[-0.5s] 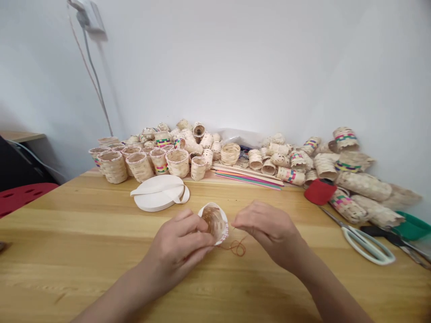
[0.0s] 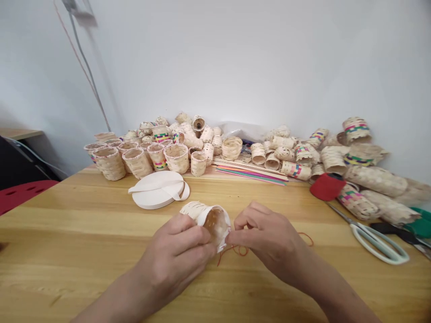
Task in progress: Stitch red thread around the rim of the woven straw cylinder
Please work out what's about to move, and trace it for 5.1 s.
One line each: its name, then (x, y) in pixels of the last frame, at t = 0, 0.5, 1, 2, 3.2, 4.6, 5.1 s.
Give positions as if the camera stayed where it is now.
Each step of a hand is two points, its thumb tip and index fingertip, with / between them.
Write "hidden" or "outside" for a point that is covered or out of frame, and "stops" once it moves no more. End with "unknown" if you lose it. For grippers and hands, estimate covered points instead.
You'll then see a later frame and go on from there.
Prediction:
woven straw cylinder with white rim: (207, 223) (210, 223) (224, 243) (208, 262) (205, 237) (180, 198) (172, 200)
red thread: (239, 250) (241, 251) (232, 273) (236, 266) (235, 261) (227, 236) (240, 262)
left hand: (209, 250)/(213, 258) (211, 249)/(215, 257) (218, 266)/(222, 275) (217, 257)/(217, 260) (203, 217)/(204, 222) (181, 205)/(185, 208) (176, 198)/(178, 204)
right hand: (242, 230)/(230, 247) (240, 231)/(230, 249) (245, 241)/(234, 264) (224, 240)/(222, 264) (206, 224)/(203, 226) (249, 233)/(246, 219) (250, 290)/(248, 289)

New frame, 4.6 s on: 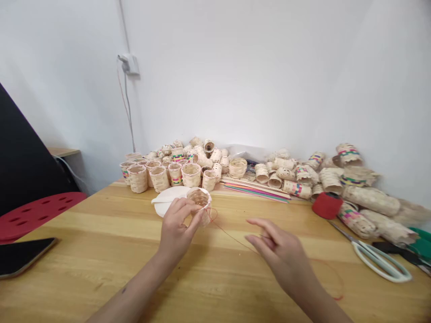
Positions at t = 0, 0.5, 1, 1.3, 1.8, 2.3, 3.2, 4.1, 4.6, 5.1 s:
woven straw cylinder with white rim: (199, 205) (193, 207) (208, 214) (219, 226) (226, 222) (226, 238) (227, 235) (225, 240) (226, 244) (226, 244)
red thread: (236, 240) (245, 259) (251, 241) (247, 245) (279, 234) (255, 231) (276, 223) stops
left hand: (200, 211)/(203, 213) (196, 206)/(197, 211) (208, 215)/(210, 219) (220, 230)/(222, 222) (217, 230)/(224, 222) (220, 235)/(227, 234) (223, 240)/(231, 238) (221, 234)/(227, 229) (224, 244)/(225, 244) (228, 243)/(228, 243)
right hand: (253, 235)/(251, 225) (255, 276)/(253, 279) (333, 255)/(321, 246) (266, 226)/(261, 223) (233, 233)/(232, 239) (256, 212)/(252, 219) (241, 234)/(234, 235) (243, 235)/(241, 243) (243, 238)/(240, 247) (239, 242)/(235, 240)

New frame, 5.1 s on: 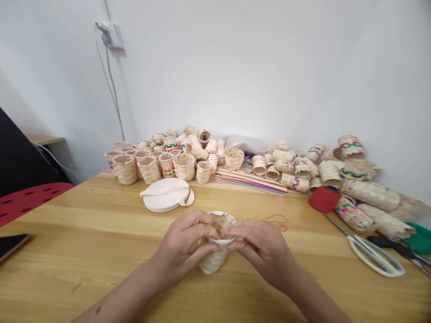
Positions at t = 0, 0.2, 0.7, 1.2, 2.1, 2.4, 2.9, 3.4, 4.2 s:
woven straw cylinder with white rim: (217, 244) (218, 244) (217, 245) (218, 244) (223, 231) (224, 244) (224, 252) (224, 253) (235, 258)
left hand: (219, 243)/(219, 243) (215, 243)/(224, 235) (213, 245)/(216, 246) (215, 237)/(218, 236) (219, 242)/(220, 252) (215, 240)/(218, 248) (216, 240)/(218, 248) (222, 258)/(223, 261) (218, 276)/(225, 230)
right hand: (232, 243)/(227, 240) (233, 245)/(229, 249) (235, 246)/(233, 256) (233, 248)/(230, 253) (228, 248)/(227, 253) (237, 258)/(231, 234) (237, 254)/(235, 255) (237, 258)/(239, 265) (241, 225)/(239, 238)

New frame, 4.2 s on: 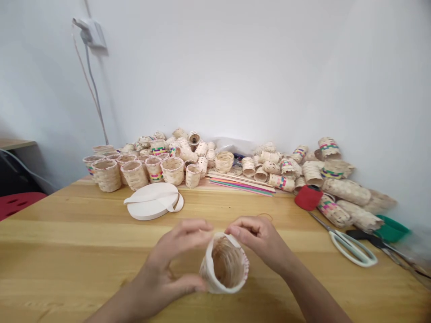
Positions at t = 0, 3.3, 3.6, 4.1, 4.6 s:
woven straw cylinder with white rim: (224, 264) (248, 243) (266, 224) (272, 214) (208, 211)
left hand: (205, 286)/(212, 236) (209, 188)/(207, 177) (207, 228)/(210, 225) (212, 235)/(216, 233) (206, 218)/(205, 197)

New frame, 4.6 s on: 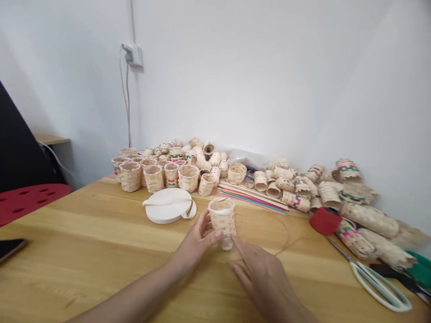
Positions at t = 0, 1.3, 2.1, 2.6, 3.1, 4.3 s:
woven straw cylinder with white rim: (223, 222) (216, 248) (225, 262) (232, 257) (228, 262) (230, 257)
red thread: (279, 235) (282, 224) stops
left hand: (224, 230)/(220, 207) (221, 240)/(224, 221) (220, 248)/(235, 231) (228, 249)/(243, 242) (234, 256)/(233, 263) (231, 258)/(243, 257)
right hand: (235, 260)/(228, 242) (303, 205)/(298, 212) (257, 253)/(250, 248) (253, 255)/(250, 259) (251, 262)/(248, 270) (249, 257)/(249, 264)

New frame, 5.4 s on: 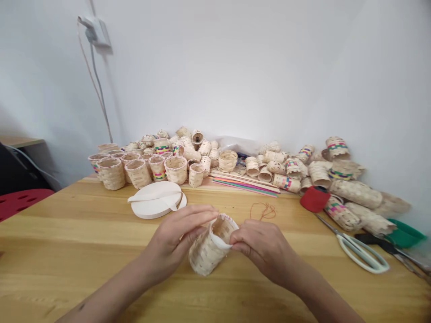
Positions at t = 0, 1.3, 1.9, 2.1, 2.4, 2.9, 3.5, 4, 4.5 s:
woven straw cylinder with white rim: (213, 245) (207, 254) (218, 258) stops
left hand: (207, 230)/(224, 221) (214, 243)/(222, 244) (222, 253)/(224, 255) (223, 255)/(225, 256) (212, 239)/(226, 234) (216, 244)/(224, 244) (217, 246)/(214, 259) (219, 246)/(222, 259) (217, 243)/(218, 252)
right hand: (234, 244)/(233, 249) (231, 245)/(229, 250) (238, 255)/(231, 250) (231, 257)/(228, 253) (234, 251)/(233, 255) (234, 253)/(234, 257) (229, 264)/(231, 264) (232, 256)/(234, 260) (231, 255)/(233, 260)

